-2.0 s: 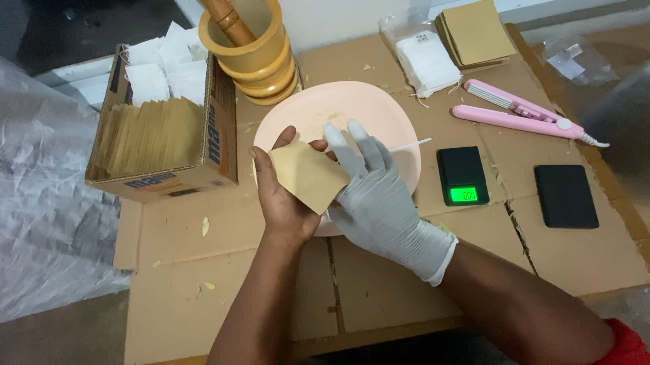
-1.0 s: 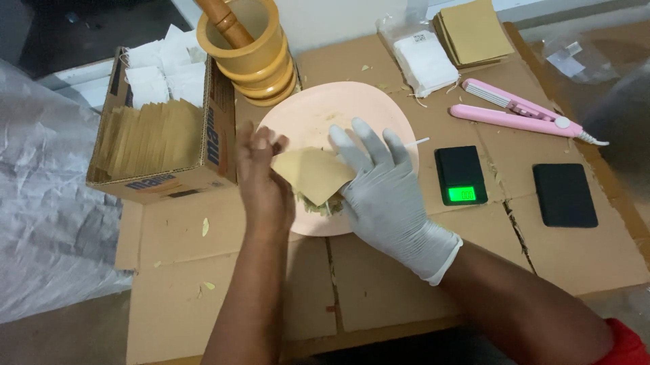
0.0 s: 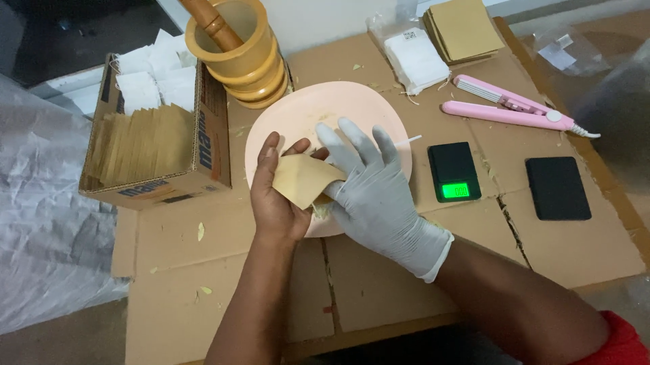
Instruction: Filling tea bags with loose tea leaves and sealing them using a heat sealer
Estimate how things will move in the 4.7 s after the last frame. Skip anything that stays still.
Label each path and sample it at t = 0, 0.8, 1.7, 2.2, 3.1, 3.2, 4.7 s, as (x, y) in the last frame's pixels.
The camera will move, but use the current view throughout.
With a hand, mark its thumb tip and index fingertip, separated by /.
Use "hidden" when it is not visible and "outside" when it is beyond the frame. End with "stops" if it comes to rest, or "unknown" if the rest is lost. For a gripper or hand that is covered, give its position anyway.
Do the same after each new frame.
left hand: (273, 149)/(277, 138) (275, 149)/(281, 140) (277, 150)/(281, 139) (277, 149)/(283, 140) (257, 150)/(261, 142) (259, 149)/(262, 141) (263, 153)/(265, 142)
right hand: (330, 188)/(318, 172) (323, 187)/(317, 175) (317, 184)/(324, 177) (320, 186)/(342, 194) (306, 202)/(331, 200) (305, 200)/(331, 200) (346, 190)/(325, 183)

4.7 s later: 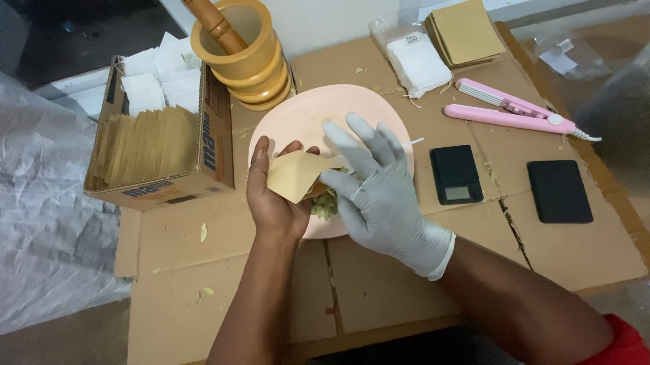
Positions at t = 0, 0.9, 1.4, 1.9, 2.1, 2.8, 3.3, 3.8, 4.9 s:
brown paper sachet: (301, 174) (310, 180) (299, 175) (305, 177) (307, 178) (308, 179) (294, 170) (330, 156) (334, 181)
left hand: (265, 153)/(266, 142) (275, 152)/(278, 141) (264, 150)/(267, 142) (268, 149)/(271, 139) (273, 152)/(276, 140) (273, 151)/(276, 140) (260, 156)/(254, 137) (290, 153)/(262, 127) (317, 165)/(318, 170)
right hand: (347, 189)/(326, 182) (330, 205)/(340, 201) (338, 191)/(324, 184) (331, 198)/(339, 196) (325, 199)/(337, 192) (327, 200)/(340, 196) (335, 172)/(334, 132) (362, 157)/(370, 104) (343, 162)/(356, 111)

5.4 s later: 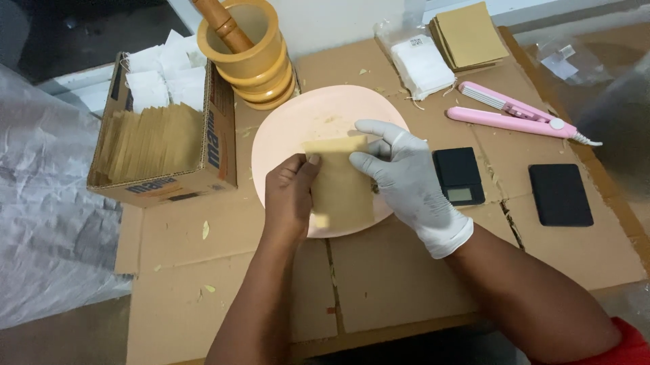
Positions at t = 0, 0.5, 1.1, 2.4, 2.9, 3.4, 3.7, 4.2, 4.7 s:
pink heat sealer: (512, 114) (512, 114) (512, 114) (512, 114) (512, 114) (512, 114) (515, 112) (520, 99) (373, 148)
left hand: (311, 163)/(318, 173) (310, 165)/(315, 169) (319, 163)/(321, 170) (314, 166)/(317, 174) (317, 164)/(321, 172) (321, 165)/(315, 183) (323, 165)/(315, 188) (321, 161)/(318, 180) (313, 163)/(292, 186)
right hand: (350, 158)/(357, 125) (352, 153)/(354, 145) (352, 153)/(354, 144) (356, 145)/(355, 142) (360, 143)/(355, 140) (465, 97)/(464, 87) (492, 126)/(509, 117) (505, 120)/(524, 91) (374, 170)/(363, 133)

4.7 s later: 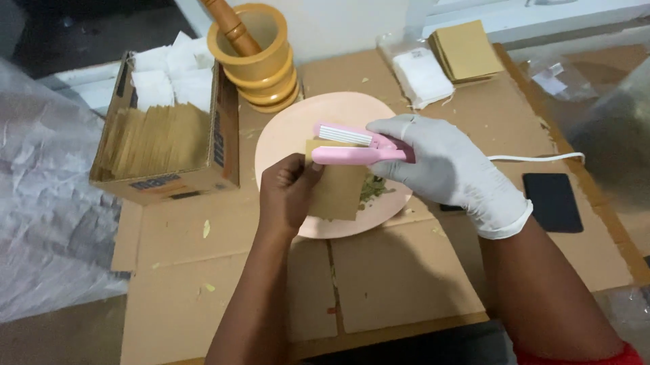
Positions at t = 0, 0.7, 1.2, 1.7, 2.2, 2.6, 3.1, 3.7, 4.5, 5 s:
pink heat sealer: (381, 149) (371, 154) (371, 154) (372, 155) (371, 156) (372, 155) (374, 154) (375, 154) (376, 154) (370, 157)
left hand: (319, 164)/(298, 185) (327, 165)/(329, 172) (327, 165)/(331, 163) (327, 164)/(332, 167) (327, 165)/(326, 177) (326, 164)/(321, 182) (324, 165)/(324, 177) (326, 166)/(317, 184) (324, 170)/(322, 141) (325, 167)/(317, 145)
right hand: (379, 171)/(369, 136) (371, 175)/(367, 139) (373, 174)/(366, 138) (373, 174)/(367, 139) (373, 175)/(367, 141) (374, 174)/(368, 140) (375, 174)/(369, 139) (375, 174)/(369, 139) (375, 172)/(371, 138) (366, 169)/(361, 147)

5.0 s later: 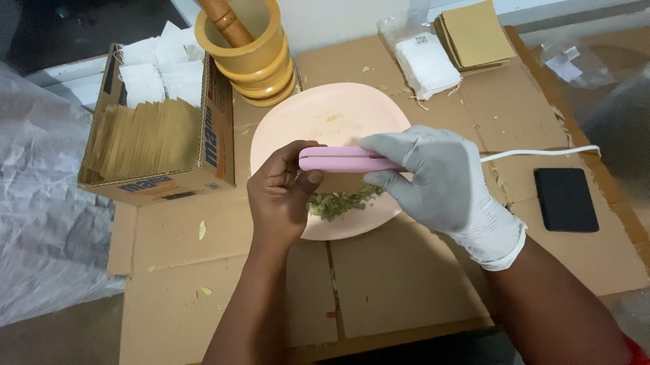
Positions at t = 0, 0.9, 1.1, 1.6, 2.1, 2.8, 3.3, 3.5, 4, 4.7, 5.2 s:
right hand: (365, 170)/(360, 147) (364, 170)/(359, 146) (360, 176)/(363, 134) (364, 173)/(359, 140) stops

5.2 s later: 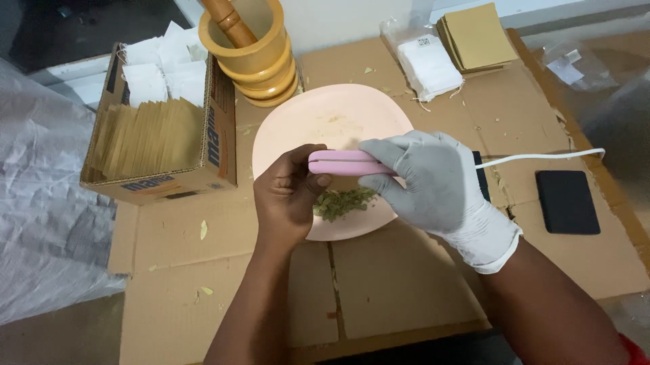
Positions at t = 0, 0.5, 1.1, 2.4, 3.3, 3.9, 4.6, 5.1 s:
left hand: (328, 174)/(321, 151) (328, 174)/(321, 152) (329, 175)/(321, 151) (328, 174)/(322, 152) (330, 175)/(321, 152) (327, 173)/(320, 150) (328, 173)/(321, 149) (326, 166)/(318, 139)

